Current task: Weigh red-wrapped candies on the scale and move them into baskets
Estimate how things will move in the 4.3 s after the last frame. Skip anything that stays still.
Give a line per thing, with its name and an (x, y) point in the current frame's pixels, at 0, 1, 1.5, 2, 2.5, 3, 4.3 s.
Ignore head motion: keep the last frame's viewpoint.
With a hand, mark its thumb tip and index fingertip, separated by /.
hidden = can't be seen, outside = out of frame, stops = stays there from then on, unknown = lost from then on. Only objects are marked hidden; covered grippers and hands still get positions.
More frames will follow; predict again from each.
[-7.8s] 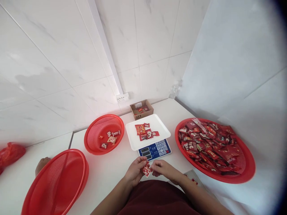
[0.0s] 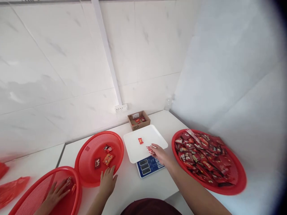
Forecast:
red and white patterned candy: (151, 150) (146, 146) stops
dark red packet with white logo: hidden hidden (206, 157) (162, 168) (147, 158) (146, 153) (136, 143)
left hand: (113, 175)/(114, 167) (144, 174)/(146, 165) (155, 172)/(155, 164) (163, 160)/(164, 161) (146, 156)/(146, 157) (149, 154)/(146, 153) (143, 165)/(141, 163)
right hand: (149, 145)/(149, 144) (188, 154)/(195, 152) (204, 154)/(206, 151) (163, 171)/(158, 161) (149, 159)/(148, 155) (150, 152)/(147, 150) (145, 163)/(143, 161)

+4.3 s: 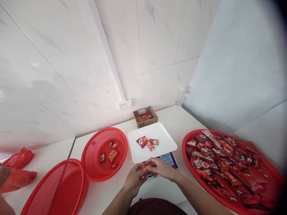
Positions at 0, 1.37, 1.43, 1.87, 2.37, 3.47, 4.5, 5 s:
red plastic basket: (56, 190) (56, 190) (56, 190) (56, 190) (56, 190) (56, 190) (56, 190) (50, 196)
small red and gold candy: (146, 167) (144, 172) (145, 172) (146, 173) (145, 173) (140, 180) hidden hidden
left hand: (146, 168)/(143, 165) (145, 170)/(143, 168) (145, 170)/(143, 169) (148, 171)/(145, 169) (146, 171)/(144, 170) (140, 181)/(138, 177) (127, 166)/(123, 156) (99, 164)/(86, 161)
right hand: (147, 167)/(146, 164) (238, 170)/(248, 165) (235, 171)/(245, 166) (235, 161)/(236, 159) unknown

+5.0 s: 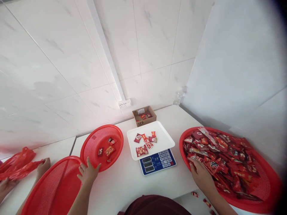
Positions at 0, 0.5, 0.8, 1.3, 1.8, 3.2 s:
red plastic basket: (102, 147) (100, 182) (80, 195) (56, 189) stops
red plastic basket: (54, 188) (48, 180) (86, 150) (108, 146) (106, 145) (106, 145)
red packet with nut picture: (142, 150) (142, 150) (142, 150) (142, 150) (144, 150) (113, 146)
left hand: (99, 161)/(88, 159) (77, 175)/(75, 163) (74, 178)/(84, 166) (104, 158)/(111, 150) (144, 153)/(146, 147) (125, 137)/(126, 131)

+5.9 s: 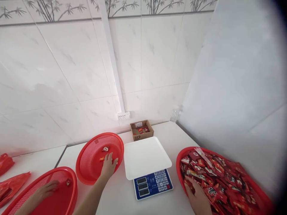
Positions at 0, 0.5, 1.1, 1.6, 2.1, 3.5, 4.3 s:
small red and gold candy: (190, 186) (138, 160) (138, 160) (138, 160) (139, 160) (136, 161) (136, 161)
red packet with yellow label: hidden hidden hidden hidden (210, 177) (145, 161) (145, 161)
right hand: (184, 182)/(182, 176) (176, 165)/(176, 155) (199, 177)/(198, 167) (212, 178)/(213, 175) (208, 176)/(207, 174) (202, 195)/(198, 184) unknown

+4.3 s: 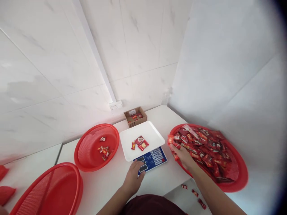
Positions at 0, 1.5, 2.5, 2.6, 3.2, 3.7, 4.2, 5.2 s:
red plastic basket: (48, 192) (48, 192) (30, 205) (30, 196) (94, 157) stops
red plastic basket: (97, 147) (97, 147) (97, 171) (94, 179) (33, 212) stops
small red and gold candy: (133, 145) (133, 145) (133, 145) (133, 145) (133, 145) (133, 145) (120, 144) (98, 157)
left hand: (143, 172)/(144, 164) (133, 181)/(135, 173) (72, 177)/(66, 173) (69, 178)/(66, 171) (66, 184)/(78, 171) (123, 150)/(125, 145) (119, 146)/(121, 142) (135, 144)/(136, 139)

